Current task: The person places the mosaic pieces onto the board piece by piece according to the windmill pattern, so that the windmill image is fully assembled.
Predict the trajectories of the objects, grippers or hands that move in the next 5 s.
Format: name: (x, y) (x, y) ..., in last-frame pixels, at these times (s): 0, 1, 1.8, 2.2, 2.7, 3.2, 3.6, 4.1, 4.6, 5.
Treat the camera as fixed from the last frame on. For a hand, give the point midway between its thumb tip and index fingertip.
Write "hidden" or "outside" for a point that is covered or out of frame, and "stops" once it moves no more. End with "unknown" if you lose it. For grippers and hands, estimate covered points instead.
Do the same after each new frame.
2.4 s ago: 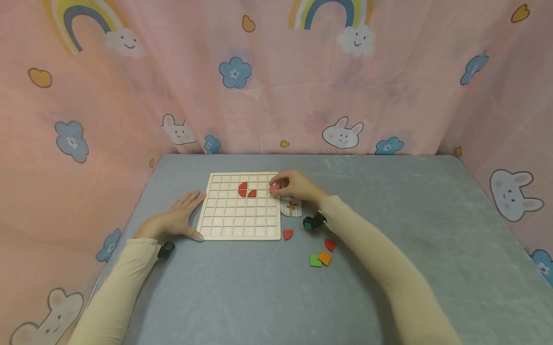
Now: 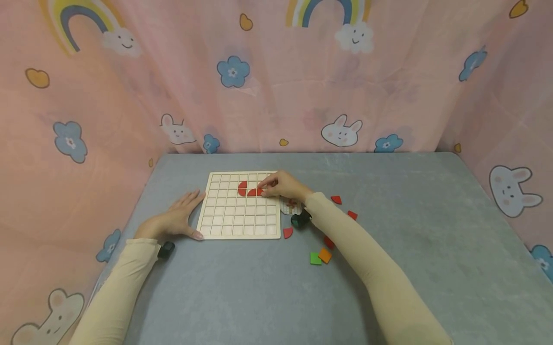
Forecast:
red quarter-circle mosaic piece: (288, 233) (288, 233) (288, 233) (288, 233) (288, 234) (288, 234) (287, 234) (288, 233) (283, 227) (271, 220)
right hand: (268, 190) (270, 189) (284, 199) (294, 229) (295, 234) (295, 234) (295, 235) (296, 233) (293, 230) (281, 222)

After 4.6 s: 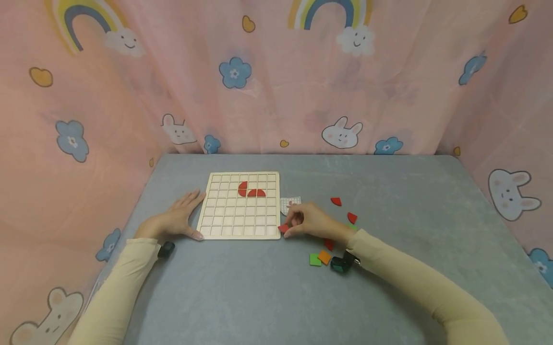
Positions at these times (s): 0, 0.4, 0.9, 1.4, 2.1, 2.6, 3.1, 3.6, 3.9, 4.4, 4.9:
red quarter-circle mosaic piece: (283, 228) (271, 221) (246, 203) (237, 197) (232, 200) stops
right hand: (293, 231) (281, 222) (256, 206) (245, 198) stops

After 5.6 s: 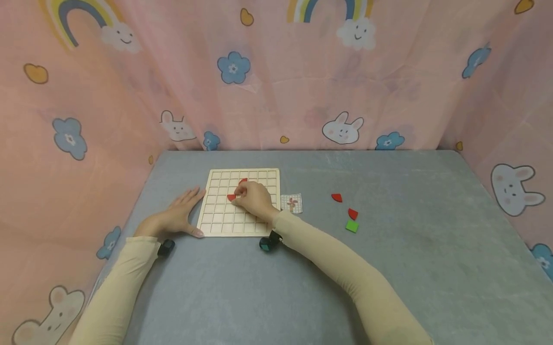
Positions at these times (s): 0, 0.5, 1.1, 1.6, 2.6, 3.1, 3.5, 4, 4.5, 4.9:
red quarter-circle mosaic piece: (353, 214) (353, 214) (353, 214) (353, 214) (352, 213) (353, 213) (353, 213) (354, 213) (351, 208) (327, 201)
right hand: (242, 198) (242, 198) (250, 197) (290, 193) (358, 207) (362, 214) (361, 215) (362, 214) (361, 209) (337, 203)

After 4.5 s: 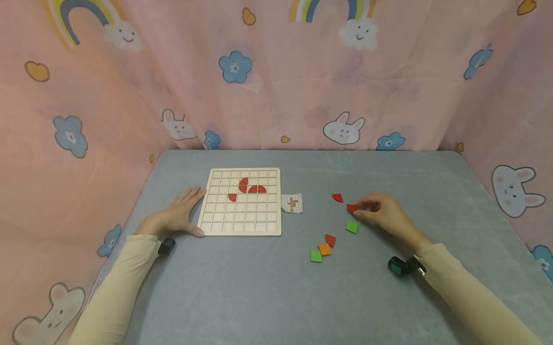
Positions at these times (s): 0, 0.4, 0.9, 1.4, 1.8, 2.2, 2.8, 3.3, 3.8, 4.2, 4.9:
red quarter-circle mosaic piece: (352, 208) (328, 201) (291, 194) (260, 193) (246, 196) (243, 198) stops
right hand: (361, 209) (338, 203) (301, 194) (269, 193) (256, 196) (252, 197) stops

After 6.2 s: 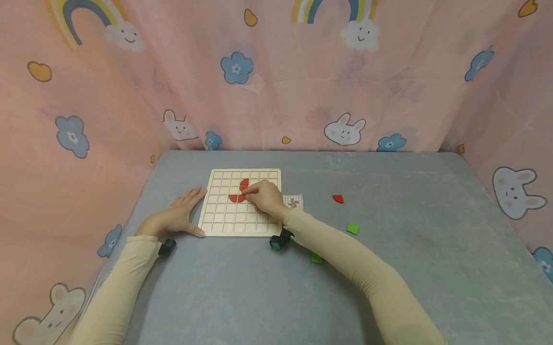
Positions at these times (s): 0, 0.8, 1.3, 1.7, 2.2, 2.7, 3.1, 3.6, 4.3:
right hand: (251, 195) (269, 192) (318, 189) (337, 203) (348, 199) (348, 199) (347, 200) (340, 204) (337, 207)

